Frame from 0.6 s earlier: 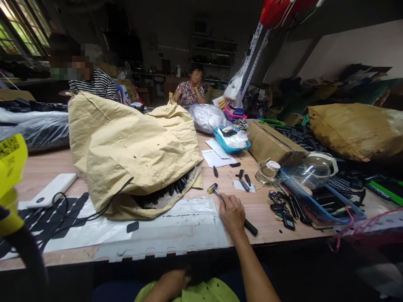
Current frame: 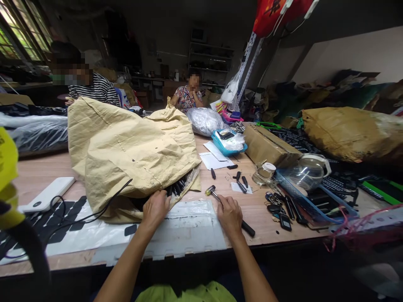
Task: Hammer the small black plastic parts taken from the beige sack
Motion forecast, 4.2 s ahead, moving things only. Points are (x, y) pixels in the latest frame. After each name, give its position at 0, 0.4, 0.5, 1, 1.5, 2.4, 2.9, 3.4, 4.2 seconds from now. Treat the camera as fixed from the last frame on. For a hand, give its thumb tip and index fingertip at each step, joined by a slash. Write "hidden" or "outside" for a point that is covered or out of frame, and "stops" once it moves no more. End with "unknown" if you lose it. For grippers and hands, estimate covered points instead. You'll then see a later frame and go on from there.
small hammer with yellow tip and black grip: (224, 206) (224, 206) (224, 206) (223, 206) (224, 205) (227, 209) (208, 232) (208, 233) (221, 213)
small black plastic part: hidden hidden hidden (171, 192) (187, 215) stops
left hand: (169, 198)/(169, 196) (169, 197)/(169, 194) (169, 198)/(169, 195) (172, 196)/(170, 197) (185, 218)/(186, 215) (186, 219)/(187, 216) stops
right hand: (221, 203)/(216, 196) (222, 203)/(216, 196) (222, 203)/(216, 196) (221, 203)/(216, 196) (222, 203)/(216, 196) (226, 208)/(223, 206) (211, 236)/(201, 223) (210, 238)/(199, 222) (223, 217)/(215, 207)

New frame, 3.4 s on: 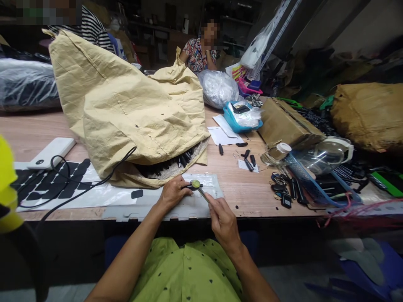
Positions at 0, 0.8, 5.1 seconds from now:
small hammer with yellow tip and black grip: (209, 202) (222, 186) (225, 184)
right hand: (211, 206)/(202, 193) (224, 190)/(217, 180) (226, 184)/(221, 178)

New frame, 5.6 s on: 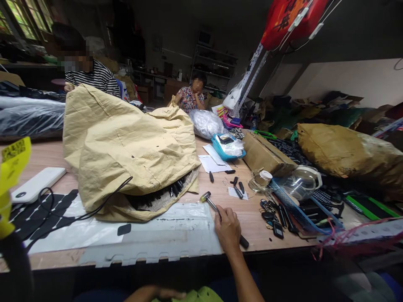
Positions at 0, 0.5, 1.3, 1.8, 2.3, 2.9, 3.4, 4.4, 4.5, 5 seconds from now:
small hammer with yellow tip and black grip: (219, 213) (219, 213) (220, 213) (218, 213) (218, 213) (219, 214) (218, 214) (222, 220) (220, 221) (215, 226)
small black plastic part: hidden hidden hidden (174, 189) (184, 218) stops
right hand: (219, 213)/(214, 207) (219, 213)/(214, 206) (219, 213)/(214, 206) (218, 212)/(213, 206) (218, 213)/(214, 206) (219, 213)/(214, 205) (218, 213)/(214, 206) (223, 221)/(217, 227) (221, 224)/(215, 231) (218, 227)/(209, 234)

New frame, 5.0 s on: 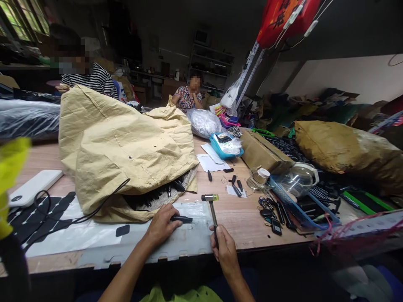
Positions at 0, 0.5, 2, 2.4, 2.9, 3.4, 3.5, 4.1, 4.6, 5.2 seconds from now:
small hammer with yellow tip and black grip: (215, 225) (213, 224) (219, 218) (219, 217) (219, 216) (218, 215) (218, 215) (217, 213) (219, 214) (203, 234)
small black plastic part: (183, 219) (183, 217) (184, 219) (194, 237) hidden hidden hidden hidden hidden hidden
left hand: (178, 221)/(179, 220) (180, 221)/(180, 218) (183, 222)/(184, 214) (189, 241)/(196, 235) unknown
right hand: (217, 226)/(208, 233) (213, 230)/(206, 229) (220, 223)/(215, 213) (220, 220)/(215, 210) (221, 219)/(215, 210) (221, 219)/(216, 210) (221, 219)/(216, 210) (220, 218)/(215, 209) (220, 218)/(216, 209) (208, 242)/(199, 226)

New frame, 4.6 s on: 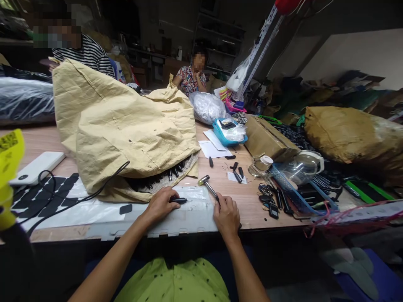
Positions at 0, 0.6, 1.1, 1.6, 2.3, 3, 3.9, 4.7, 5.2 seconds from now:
small hammer with yellow tip and black grip: (217, 198) (202, 215) (201, 216) (217, 198) (218, 198) (217, 198) (218, 197) (197, 223) (208, 215)
left hand: (177, 205)/(178, 201) (180, 203)/(182, 199) (179, 202)/(182, 199) (180, 204)/(181, 199) (185, 251)/(187, 243) (174, 174)/(174, 178) (174, 209)/(174, 205) (179, 208)/(178, 205) (178, 208)/(177, 204)
right hand: (219, 202)/(215, 194) (206, 222)/(198, 208) (207, 225)/(196, 210) (221, 203)/(214, 195) (220, 202)/(215, 194) (220, 201)/(215, 193) (218, 200)/(215, 192) (201, 225)/(192, 213) (210, 219)/(203, 209)

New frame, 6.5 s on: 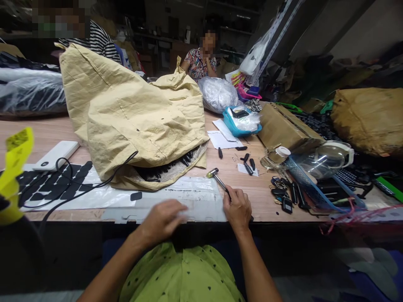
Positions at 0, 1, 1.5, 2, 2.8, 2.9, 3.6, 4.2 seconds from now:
small hammer with yellow tip and black grip: (226, 190) (226, 191) (223, 192) (208, 205) (227, 189) stops
small black plastic part: hidden (187, 193) (187, 192) (184, 191) (189, 190) (199, 210) hidden hidden
left hand: (183, 214)/(187, 211) (184, 195)/(186, 193) (187, 194)/(187, 191) (187, 193)/(188, 190) (190, 193)/(188, 192) (199, 212)/(199, 211) unknown
right hand: (228, 194)/(224, 186) (227, 193)/(223, 186) (224, 195)/(219, 189) (211, 209)/(204, 201) (226, 190)/(223, 185) stops

